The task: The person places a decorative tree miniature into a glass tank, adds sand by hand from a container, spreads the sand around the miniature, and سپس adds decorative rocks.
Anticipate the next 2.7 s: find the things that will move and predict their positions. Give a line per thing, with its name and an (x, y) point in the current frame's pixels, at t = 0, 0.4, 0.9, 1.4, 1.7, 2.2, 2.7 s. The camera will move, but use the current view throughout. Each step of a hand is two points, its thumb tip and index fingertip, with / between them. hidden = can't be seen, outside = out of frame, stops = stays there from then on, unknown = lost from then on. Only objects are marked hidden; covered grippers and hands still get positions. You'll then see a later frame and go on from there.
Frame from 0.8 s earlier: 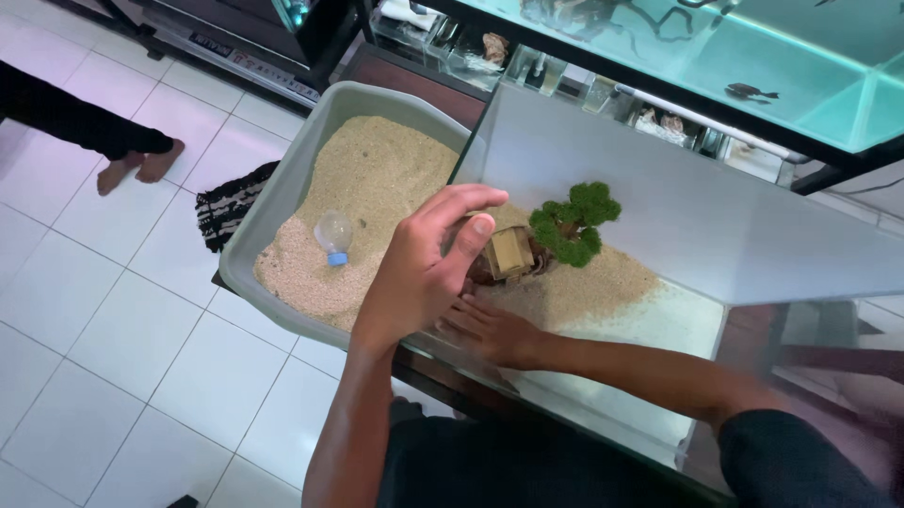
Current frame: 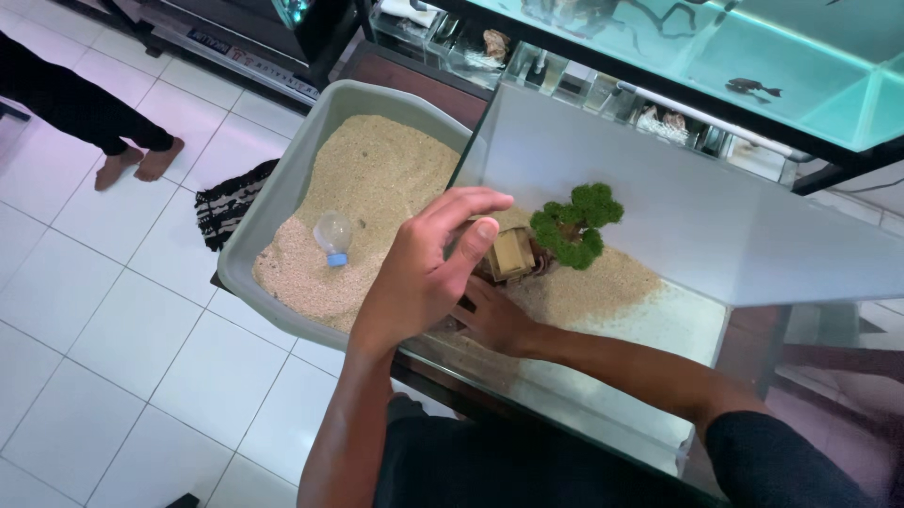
left hand: (493, 222)/(515, 202) (493, 220)/(517, 200) (492, 218)/(517, 198) (502, 225)/(528, 211) (503, 233)/(528, 212) stops
right hand: (460, 332)/(442, 302) (458, 321)/(447, 294) (460, 320)/(448, 293) (459, 319)/(452, 291) (452, 339)/(441, 301) (459, 333)/(443, 300) (473, 311)/(449, 280)

